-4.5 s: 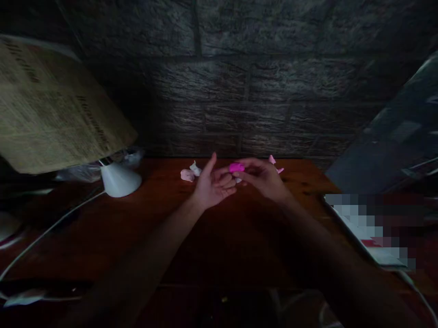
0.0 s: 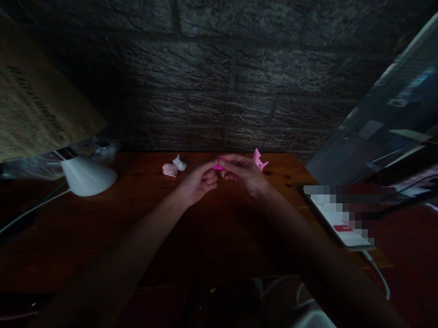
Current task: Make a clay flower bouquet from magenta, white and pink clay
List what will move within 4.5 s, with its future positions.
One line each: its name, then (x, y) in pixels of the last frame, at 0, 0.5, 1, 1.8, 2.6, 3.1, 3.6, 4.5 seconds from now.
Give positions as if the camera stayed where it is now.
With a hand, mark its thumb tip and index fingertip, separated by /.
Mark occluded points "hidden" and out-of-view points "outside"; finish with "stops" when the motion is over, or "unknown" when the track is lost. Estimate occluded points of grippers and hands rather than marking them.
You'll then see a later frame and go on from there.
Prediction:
magenta clay piece: (218, 166) (220, 164) (220, 157) (226, 156) (231, 166) (232, 163) (245, 178) (248, 174)
left hand: (219, 162)/(209, 171) (215, 155)/(210, 170) (202, 146)/(217, 161) (230, 169)/(233, 163) (240, 199)/(240, 175) (242, 201)/(241, 173) (245, 209)/(243, 183) (232, 171)/(256, 171)
right hand: (220, 163)/(218, 160) (219, 163)/(219, 160) (230, 148)/(223, 153) (231, 146)/(224, 155) (231, 148)/(223, 166) (233, 144)/(225, 161) (244, 140)/(237, 157) (259, 134)/(251, 150)

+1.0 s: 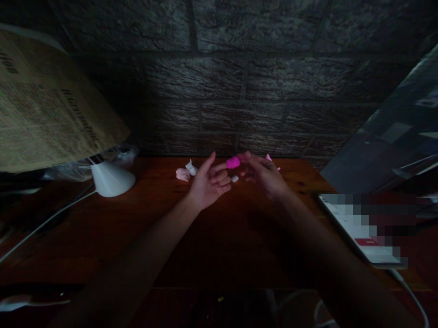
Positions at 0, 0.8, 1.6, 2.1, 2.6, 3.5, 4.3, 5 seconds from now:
magenta clay piece: (233, 163) (240, 162) (244, 172) (245, 169) (258, 184) (262, 181) (256, 177) (253, 181)
left hand: (216, 152)/(231, 166) (244, 175)/(246, 169) (253, 205)/(252, 181) (255, 207)/(254, 179) (257, 216)/(255, 189) (247, 178)/(270, 178) (260, 213)/(259, 181) (267, 217)/(262, 184)
right hand: (243, 155)/(236, 159) (245, 152)/(237, 161) (245, 155)/(236, 171) (247, 150)/(238, 167) (258, 146)/(250, 163) (273, 140)/(265, 157) (262, 146)/(254, 152) (268, 145)/(253, 152)

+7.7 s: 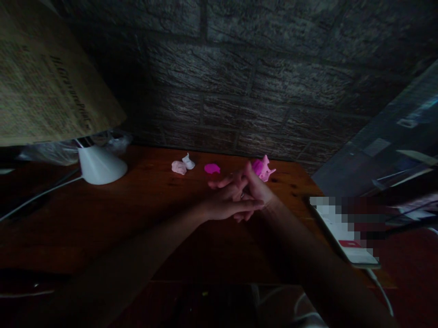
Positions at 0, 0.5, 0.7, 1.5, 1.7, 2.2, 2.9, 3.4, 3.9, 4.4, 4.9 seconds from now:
magenta clay piece: (257, 168) (254, 167) (250, 169) (254, 168) (254, 169) (245, 168) (246, 165) (239, 164) stops
left hand: (266, 203)/(262, 178) (264, 201)/(261, 187) (259, 192)/(265, 175) (242, 180)/(245, 192) (242, 181)/(240, 195) (263, 198)/(258, 173) (261, 205)/(256, 182) (237, 160)/(236, 173) (236, 162)/(234, 170) (236, 161)/(234, 167) (236, 161)/(236, 165)
right hand: (239, 159)/(219, 184) (237, 154)/(226, 185) (254, 152)/(225, 165) (232, 155)/(220, 183) (234, 154)/(217, 177) (247, 147)/(221, 164) (240, 151)/(217, 171) (249, 152)/(238, 155) (242, 156)/(233, 159) stops

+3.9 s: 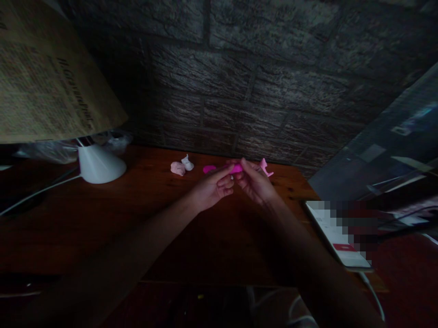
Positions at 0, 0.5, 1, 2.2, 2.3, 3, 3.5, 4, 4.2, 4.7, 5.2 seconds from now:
left hand: (235, 165)/(233, 173) (235, 164)/(232, 170) (235, 164)/(235, 168) (232, 165)/(228, 171) (231, 165)/(228, 171) (233, 167)/(226, 173) (231, 165)/(226, 171) (232, 165)/(224, 173) (232, 162)/(223, 175) (225, 153)/(227, 174) (229, 156)/(223, 174)
right hand: (241, 160)/(232, 161) (238, 162)/(233, 159) (238, 159)/(231, 159) (232, 164)/(227, 161) (230, 167)/(226, 161) (231, 164)/(229, 161) (232, 169)/(227, 163) (230, 167)/(229, 162) (233, 164)/(231, 164) (235, 160)/(230, 162) (237, 158)/(235, 157)

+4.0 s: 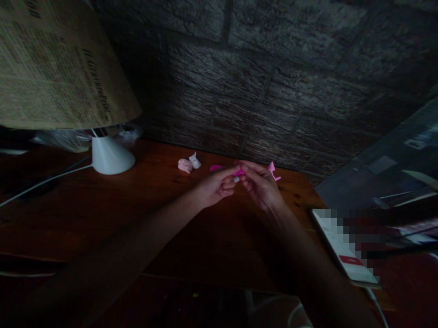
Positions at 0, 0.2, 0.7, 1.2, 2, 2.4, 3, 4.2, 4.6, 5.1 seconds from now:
magenta clay piece: (239, 171) (241, 170) (240, 171) (241, 166) (250, 169) (245, 174) (247, 172) (242, 175) (243, 173) (240, 170)
left hand: (242, 166)/(233, 174) (243, 163)/(233, 175) (237, 153)/(237, 174) (240, 156)/(234, 174) (242, 168)/(243, 158) (247, 174)/(250, 166) (243, 172)/(245, 166) (245, 180)/(245, 185) (246, 180)/(242, 188) (243, 175)/(240, 185)
right hand: (242, 168)/(240, 163) (244, 165)/(242, 164) (247, 162)/(241, 163) (248, 160)/(246, 158) (250, 158)/(253, 160) (243, 161)/(244, 174) (245, 160)/(241, 175) (249, 158)/(243, 185) stops

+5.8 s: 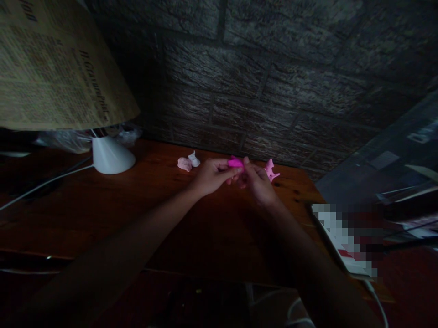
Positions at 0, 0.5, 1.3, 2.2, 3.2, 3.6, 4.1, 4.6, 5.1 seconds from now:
magenta clay piece: (235, 163) (236, 165) (239, 163) (243, 167) (240, 164) (241, 164) (242, 168) (242, 166) (238, 165)
left hand: (242, 170)/(236, 178) (240, 167)/(238, 177) (238, 168)/(237, 175) (240, 174)/(244, 169) (241, 170)/(241, 171) stops
right hand: (244, 156)/(234, 179) (243, 156)/(237, 178) (244, 155)/(239, 175) (241, 157)/(243, 174) (241, 156)/(241, 171) (244, 155)/(239, 169) stops

